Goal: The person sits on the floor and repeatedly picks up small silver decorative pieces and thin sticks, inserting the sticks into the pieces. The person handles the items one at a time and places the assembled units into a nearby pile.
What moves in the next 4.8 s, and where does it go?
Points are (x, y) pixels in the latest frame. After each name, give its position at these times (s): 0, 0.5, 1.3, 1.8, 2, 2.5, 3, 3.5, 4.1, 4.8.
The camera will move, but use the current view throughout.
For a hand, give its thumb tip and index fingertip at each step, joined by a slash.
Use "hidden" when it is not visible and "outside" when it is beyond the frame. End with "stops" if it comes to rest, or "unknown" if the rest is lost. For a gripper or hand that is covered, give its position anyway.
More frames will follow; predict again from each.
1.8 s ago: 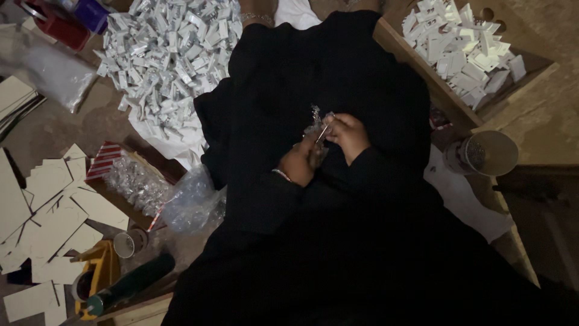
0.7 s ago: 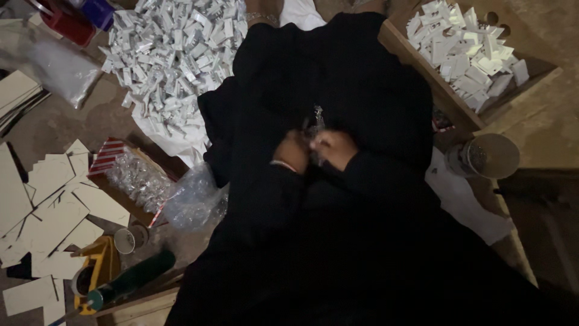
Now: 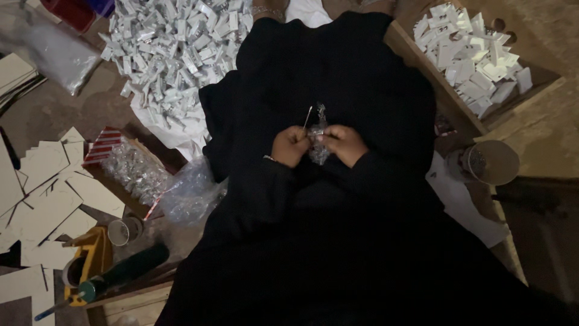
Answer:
thin metal stick tool: (308, 118) (302, 114) (290, 111) (293, 110) (293, 111) (297, 114) (286, 112) (298, 114) (311, 116) (319, 117)
left hand: (310, 139)/(304, 142) (305, 135)/(303, 135) (301, 132)/(298, 134) (307, 127)/(301, 131) (306, 129)/(302, 130) (308, 131)/(306, 123) (299, 131)/(298, 134) (308, 139)/(311, 137) (320, 133)/(316, 134) (313, 133)/(314, 132)
right hand: (317, 138)/(318, 141) (323, 140)/(325, 139) (337, 113)/(333, 101) (317, 105)/(318, 103) (321, 109)/(325, 106) (324, 119)/(322, 103) (331, 127)/(325, 117) (311, 132)/(315, 124) (321, 127)/(321, 113) (328, 135)/(330, 134)

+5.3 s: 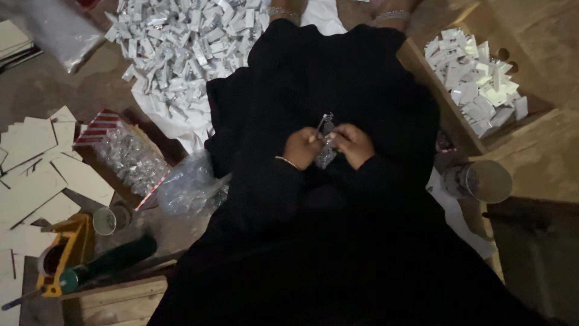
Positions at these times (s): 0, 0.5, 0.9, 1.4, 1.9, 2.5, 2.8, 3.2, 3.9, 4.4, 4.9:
thin metal stick tool: (320, 124) (315, 123) (334, 135) (330, 140) (327, 131) (309, 123) (320, 126) (321, 126) (315, 121) (315, 122) (321, 126)
left hand: (321, 142)/(322, 140) (318, 142)/(321, 140) (324, 146)/(328, 146) (321, 150)/(322, 145) (322, 143)/(321, 143) (312, 130)/(311, 130) (321, 140)/(324, 137) (321, 141)/(322, 141) (314, 135)/(313, 135) (315, 140)/(317, 136) (327, 140)/(324, 140)
right hand: (332, 138)/(330, 134) (332, 140)/(328, 140) (345, 128)/(341, 126) (338, 136)/(336, 133) (331, 137)/(333, 124) (330, 146)/(326, 148) (328, 150)/(328, 152) (330, 139)/(330, 136) (330, 147)/(330, 148) (333, 140)/(332, 140) (331, 142)/(330, 143)

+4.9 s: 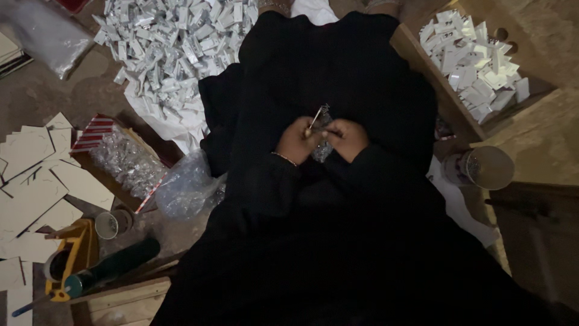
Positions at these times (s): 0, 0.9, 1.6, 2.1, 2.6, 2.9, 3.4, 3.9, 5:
thin metal stick tool: (315, 119) (302, 114) (313, 120) (311, 120) (317, 122) (323, 126) (319, 132) (319, 125) (312, 118)
left hand: (321, 133)/(319, 133) (311, 126)/(311, 129) (318, 135)/(318, 134) (317, 136)/(317, 134) (317, 136)/(316, 131) (316, 137)/(320, 135) (315, 142)/(317, 138) (315, 136)/(313, 133) (315, 133)/(315, 132)
right hand: (325, 135)/(325, 136) (326, 137)/(328, 134) (325, 133)/(325, 134) (323, 134)/(322, 134) (326, 130)/(322, 130) (332, 116)/(329, 118) (327, 126)/(324, 126) (322, 129)/(320, 126) (323, 134)/(322, 136)

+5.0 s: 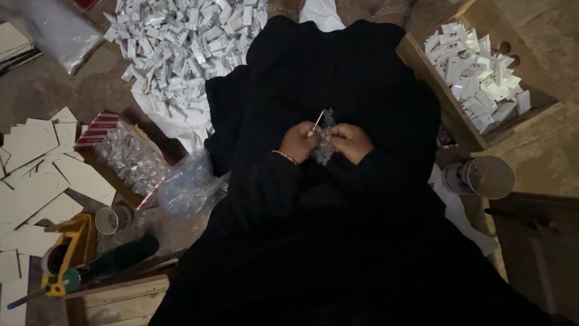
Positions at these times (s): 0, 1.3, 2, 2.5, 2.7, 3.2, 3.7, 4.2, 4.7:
thin metal stick tool: (318, 121) (317, 121) (316, 120) (306, 116) (305, 116) (313, 120) (315, 122) (311, 120) (325, 129)
right hand: (328, 137)/(327, 139) (333, 134)/(332, 134) (333, 135)/(329, 126) (319, 141)/(321, 140) (318, 140)/(320, 139) (326, 133)/(325, 122) (327, 133)/(324, 134) (326, 133)/(323, 132) (334, 121)/(329, 122)

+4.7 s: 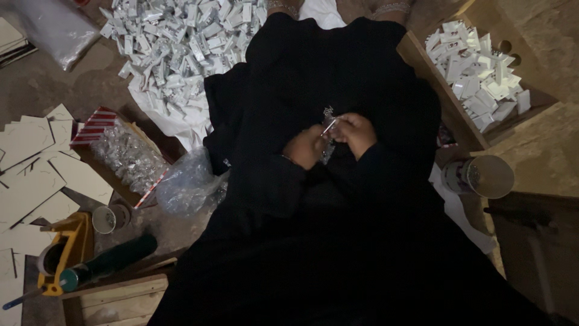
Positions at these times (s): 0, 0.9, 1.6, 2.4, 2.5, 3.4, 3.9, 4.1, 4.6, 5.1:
thin metal stick tool: (328, 128) (328, 126) (326, 119) (319, 119) (318, 119) (317, 122) (318, 121) (317, 122) (310, 118) (307, 118)
small clear silvery piece: (331, 126) (330, 125) (330, 130) (330, 134) (330, 134) (324, 134) (325, 134) (324, 135) hidden hidden
left hand: (320, 138)/(326, 137) (328, 133)/(326, 133) (328, 132)/(327, 129) (326, 146)/(331, 147) (320, 138)/(324, 139) (321, 135)/(321, 136) (321, 135)/(320, 136) (320, 136)/(321, 136) (318, 135)/(320, 131) (316, 131)/(317, 133)
right hand: (338, 120)/(333, 120) (329, 128)/(332, 112) (332, 136)/(331, 132) (333, 135)/(335, 134) (334, 131)/(332, 126) (329, 130)/(326, 131) (329, 141)/(325, 131) (328, 140)/(325, 135) (320, 151)/(323, 152) (331, 131)/(328, 127)

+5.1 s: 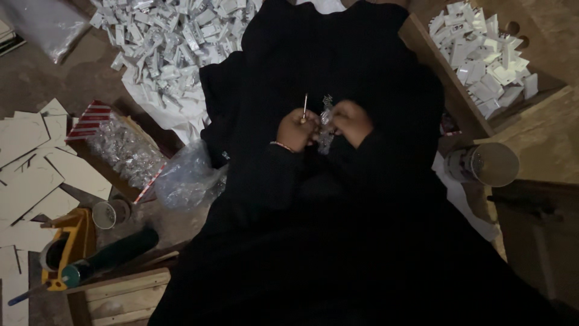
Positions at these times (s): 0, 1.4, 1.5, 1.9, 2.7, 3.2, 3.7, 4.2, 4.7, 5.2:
thin metal stick tool: (305, 106) (330, 115) (333, 115) (329, 112) (322, 106) (316, 108) (315, 108) (311, 106) (318, 105) (320, 100)
left hand: (315, 119)/(316, 121) (327, 127)/(330, 127) (330, 126)/(332, 126) (331, 124)/(331, 124) (324, 117)/(326, 119) (321, 123)/(321, 123) (319, 120)/(317, 119) (317, 121)/(317, 120) (320, 119)/(323, 123) (328, 112)/(328, 112)
right hand: (330, 118)/(328, 114) (338, 105)/(336, 105) (338, 104)/(336, 105) (328, 123)/(329, 122) (331, 123)/(333, 122) (333, 122)/(329, 124) (328, 128)/(325, 128) (334, 121)/(332, 122) (333, 127)/(333, 123) (329, 140)/(331, 138)

